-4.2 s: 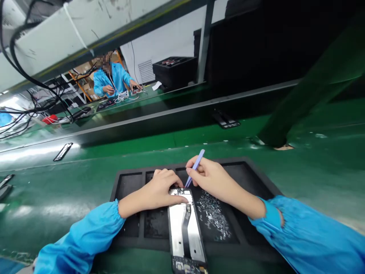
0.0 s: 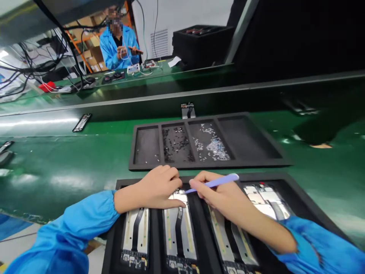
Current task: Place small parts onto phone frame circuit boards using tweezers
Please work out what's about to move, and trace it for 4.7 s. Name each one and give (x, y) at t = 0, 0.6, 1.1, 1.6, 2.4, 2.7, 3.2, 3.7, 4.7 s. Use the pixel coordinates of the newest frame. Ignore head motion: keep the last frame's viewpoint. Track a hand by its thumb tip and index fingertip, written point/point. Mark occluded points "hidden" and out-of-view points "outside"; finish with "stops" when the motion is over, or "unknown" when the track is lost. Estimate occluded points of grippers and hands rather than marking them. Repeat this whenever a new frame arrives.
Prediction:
purple tweezers: (212, 183) (205, 180) (210, 179) (205, 185) (195, 187) (163, 183) (163, 181) hidden (173, 144)
left hand: (188, 208)/(176, 186) (187, 195)/(177, 189) (184, 187)/(176, 188) (177, 191)/(175, 189) (142, 170)/(133, 173) (138, 190)/(136, 188) (144, 196)/(141, 189) (144, 186)/(139, 184) (142, 179)/(147, 166)
right hand: (191, 179)/(198, 192) (188, 177)/(188, 184) (191, 173)/(198, 189) (186, 181)/(189, 191) (171, 183)/(177, 191) (148, 180)/(154, 186) (148, 178)/(154, 184) unknown

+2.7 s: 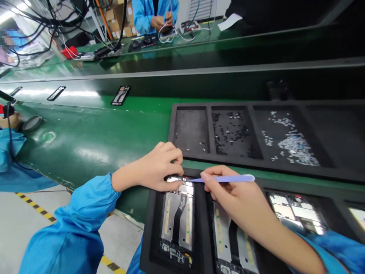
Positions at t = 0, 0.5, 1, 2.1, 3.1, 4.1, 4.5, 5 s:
purple tweezers: (221, 180) (222, 177) hidden (240, 130) (227, 145) (187, 166) (248, 122) (228, 131)
left hand: (183, 181)/(177, 177) (187, 189)/(180, 179) (188, 177)/(183, 174) (187, 169)/(192, 154) (161, 172)/(171, 162) (165, 179)/(175, 165) (164, 176)/(176, 162) (178, 182)/(192, 160)

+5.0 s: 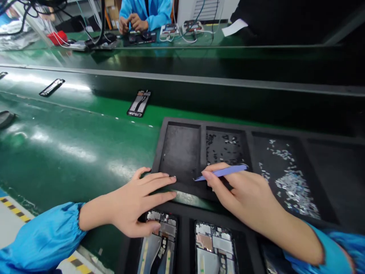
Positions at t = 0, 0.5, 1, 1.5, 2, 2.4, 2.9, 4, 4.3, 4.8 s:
purple tweezers: (221, 172) (220, 172) (308, 203) (238, 161) (252, 158) (258, 157) (240, 170) (239, 181) (243, 173) hidden
phone frame with flex cable: (139, 103) (139, 103) (139, 103) (139, 103) (139, 103) (139, 103) (139, 103) (139, 103) (180, 102) (190, 89)
left hand: (157, 223)/(177, 196) (156, 222)/(173, 198) (184, 217)/(189, 202) (186, 159)/(188, 158) (190, 159)/(188, 160) (193, 159)/(190, 164) (194, 167)/(198, 170) (196, 176)/(204, 169) (181, 108)/(167, 95) (191, 103)/(177, 66)
right hand: (207, 172)/(210, 183) (205, 170)/(206, 180) (258, 193)/(255, 212) (217, 157)/(213, 169) (240, 152)/(220, 161) (242, 151)/(224, 162) (221, 165)/(216, 169) (217, 173)/(216, 178) (226, 168)/(219, 178) unknown

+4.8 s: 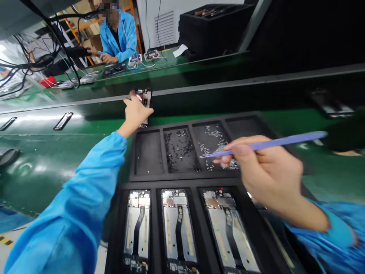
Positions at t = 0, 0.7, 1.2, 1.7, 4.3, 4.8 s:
purple tweezers: (265, 145) (289, 139) (248, 158) (216, 187) (192, 157) (222, 185)
phone frame with flex cable: (143, 107) (183, 205) (206, 248) (208, 247) hidden (201, 229)
left hand: (149, 114)/(133, 94) (209, 212)/(179, 148) (193, 230)/(195, 192) (220, 272)/(216, 236) unknown
right hand: (232, 141)/(222, 149) (286, 129)/(258, 140) (239, 157)/(225, 167) (205, 188)/(203, 196) (186, 159)/(182, 162) (207, 182)/(212, 186)

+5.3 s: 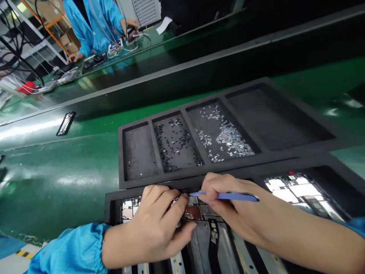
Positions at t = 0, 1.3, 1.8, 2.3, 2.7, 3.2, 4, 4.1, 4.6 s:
purple tweezers: (225, 196) (230, 171) (241, 165) (296, 132) (280, 116) (203, 138) (197, 132) (198, 133) (196, 145)
phone frame with flex cable: (206, 244) (221, 243) (226, 249) outside (119, 97) (129, 93) stops
phone frame with flex cable: (66, 123) (66, 123) (66, 123) (66, 123) (66, 123) (66, 123) (77, 104) (78, 99) (138, 212)
left hand: (191, 221)/(190, 201) (198, 224)/(196, 200) (190, 247)/(193, 212) outside/(198, 233) (131, 108)/(122, 89) (110, 103)/(98, 99) (89, 115)/(67, 109) (93, 118)/(68, 107) (146, 222)/(120, 192)
right hand: (204, 191)/(209, 204) (214, 172)/(213, 178) (225, 161)/(217, 168) (280, 129)/(246, 137) (255, 124)/(241, 135) (191, 143)/(187, 147) (184, 137)/(189, 148) (184, 136)/(189, 149) (185, 151)/(184, 154)

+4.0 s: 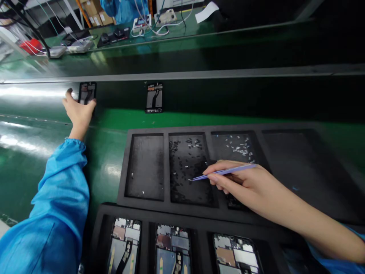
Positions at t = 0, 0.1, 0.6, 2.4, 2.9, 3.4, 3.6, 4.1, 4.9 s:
purple tweezers: (224, 172) (225, 174) (220, 189) (221, 196) (209, 210) (173, 202) (144, 196) (145, 199) (158, 183)
phone frame with flex cable: (86, 97) (93, 102) (134, 245) hidden hidden (149, 245) (148, 243) stops
left hand: (96, 103)/(72, 91) (100, 111)/(73, 90) (141, 257)/(119, 220) unknown
right hand: (208, 174)/(205, 183) (209, 175)/(206, 184) (206, 194)/(199, 189) (213, 190)/(203, 187) (218, 210)/(197, 200) (146, 202)/(157, 210) (130, 197)/(140, 200) (133, 198)/(139, 208) (142, 188)/(141, 190)

